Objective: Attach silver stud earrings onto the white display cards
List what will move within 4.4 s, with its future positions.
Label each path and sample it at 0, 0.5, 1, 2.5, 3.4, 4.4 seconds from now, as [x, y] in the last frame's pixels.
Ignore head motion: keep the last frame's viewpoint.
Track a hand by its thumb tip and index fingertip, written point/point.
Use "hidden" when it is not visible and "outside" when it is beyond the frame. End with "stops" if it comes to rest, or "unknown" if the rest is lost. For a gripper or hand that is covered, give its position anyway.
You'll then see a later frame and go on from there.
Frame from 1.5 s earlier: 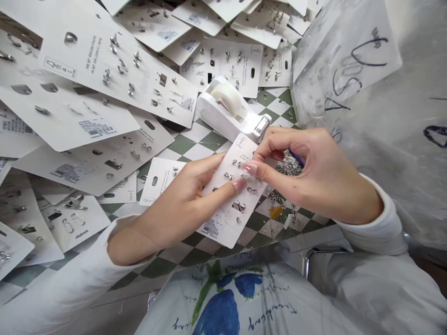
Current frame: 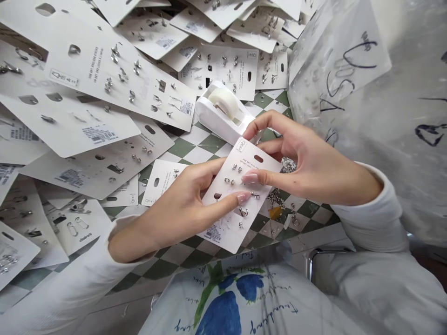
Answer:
white earring display card: [236, 195] [240, 194] [239, 199] [243, 182] [239, 143] hidden
left hand: [254, 201]/[256, 185] [255, 196]/[255, 191] [255, 202]/[253, 193] [258, 212]/[257, 183] [223, 183]/[216, 171] unknown
right hand: [247, 179]/[247, 145] [244, 176]/[231, 154] [242, 174]/[229, 140] unknown

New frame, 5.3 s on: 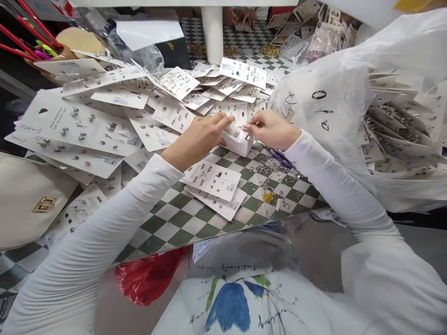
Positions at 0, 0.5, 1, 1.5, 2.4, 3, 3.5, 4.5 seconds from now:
white earring display card: [211, 179] [211, 179] [211, 179] [211, 179] [213, 158] [217, 153] [220, 152] [220, 150]
white tape dispenser: [234, 137] [234, 137] [235, 138] [243, 136] stops
left hand: [221, 138]/[236, 120] [223, 139]/[240, 121] [220, 139]/[241, 118] [222, 140]/[231, 116] [229, 183]/[233, 189] [232, 165]/[230, 165] [236, 169]/[234, 164] [233, 168]/[235, 172]
right hand: [245, 128]/[247, 138] [251, 134]/[253, 123] [254, 139]/[263, 127] [254, 147]/[265, 137] [238, 167]/[257, 136] [250, 153]/[262, 144] [235, 161]/[234, 155] [234, 163]/[228, 162]

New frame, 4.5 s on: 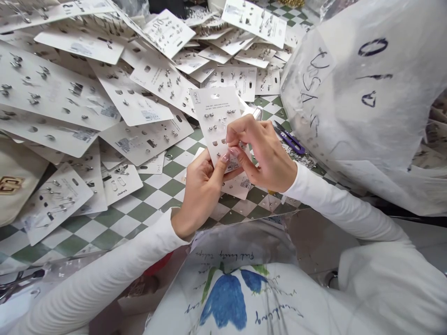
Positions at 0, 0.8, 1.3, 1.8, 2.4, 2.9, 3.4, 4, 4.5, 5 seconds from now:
white earring display card: [220, 128] [214, 122] [216, 130] [171, 32] [219, 67] [228, 75] [235, 89] [206, 63] [219, 132] [226, 161]
left hand: [235, 153]/[238, 159] [232, 152]/[232, 147] [231, 150]/[232, 152] [189, 69]/[200, 71] [217, 76]/[226, 81] [226, 87]/[233, 88] [234, 99]/[239, 100] [218, 76]/[216, 49] [224, 132]/[227, 118] [235, 155]/[237, 154]
right hand: [236, 147]/[229, 145] [242, 141]/[231, 121] [229, 148]/[225, 125] [255, 103]/[258, 110] [249, 104]/[253, 115] [253, 106]/[260, 118] [260, 114]/[258, 121] [255, 125]/[260, 127] [273, 119]/[270, 118] [243, 132]/[243, 138]

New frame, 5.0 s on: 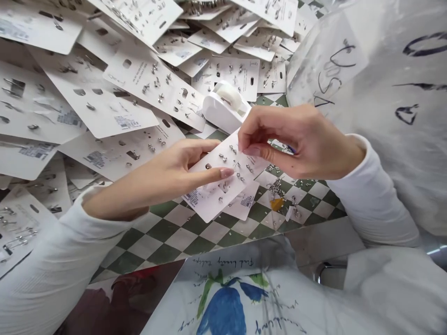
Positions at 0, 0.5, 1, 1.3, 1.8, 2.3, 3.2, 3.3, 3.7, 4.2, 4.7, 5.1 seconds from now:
white earring display card: [225, 174] [226, 180] [224, 182] [226, 183] [224, 185] [226, 180] [227, 178] [228, 178] [230, 175] [228, 172] [229, 166] [231, 169]
left hand: [237, 175]/[238, 171] [239, 176]/[222, 184] [242, 192]/[233, 187] [242, 178]/[234, 185] [246, 179]/[236, 182] [243, 175]/[229, 181] [243, 176]/[236, 182] [245, 178]/[238, 181] [254, 177]/[243, 175] [251, 173]/[239, 171] [247, 168]/[241, 166] [245, 168]/[239, 173]
right hand: [248, 152]/[249, 161] [251, 162]/[235, 149] [245, 163]/[246, 168] [250, 165]/[246, 170] [243, 161]/[230, 175] unknown

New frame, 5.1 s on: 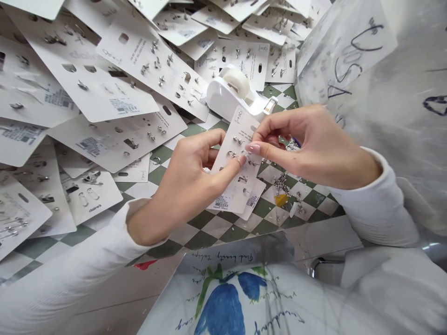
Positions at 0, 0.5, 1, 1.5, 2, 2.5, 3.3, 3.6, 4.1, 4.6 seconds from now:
white earring display card: [237, 161] [237, 163] [234, 165] [234, 165] [232, 164] [233, 164] [234, 164] [233, 163] [240, 156] [241, 170]
left hand: [253, 160]/[246, 165] [252, 160]/[250, 162] [255, 164]/[237, 168] [249, 164]/[247, 161] [250, 163]/[241, 162] [250, 162]/[250, 157] [258, 163]/[247, 161] [258, 160]/[243, 163] [260, 162]/[252, 152] [258, 171]/[266, 149]
right hand: [240, 158]/[259, 161] [234, 152]/[259, 159] [241, 146]/[253, 153] [242, 141]/[253, 150] [245, 143]/[256, 150] [241, 145]/[254, 151] [243, 147]/[255, 152] [244, 144]/[254, 150] [254, 129]/[264, 110] [253, 143]/[269, 114]

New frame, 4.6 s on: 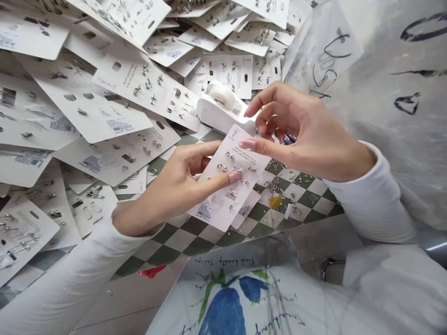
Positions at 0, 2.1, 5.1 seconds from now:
white earring display card: [228, 178] [234, 154] hidden
left hand: [246, 178]/[253, 156] [237, 215]/[233, 193] [185, 82]/[179, 6]
right hand: [236, 152]/[251, 124] [252, 136]/[241, 109] [254, 104]/[252, 114]

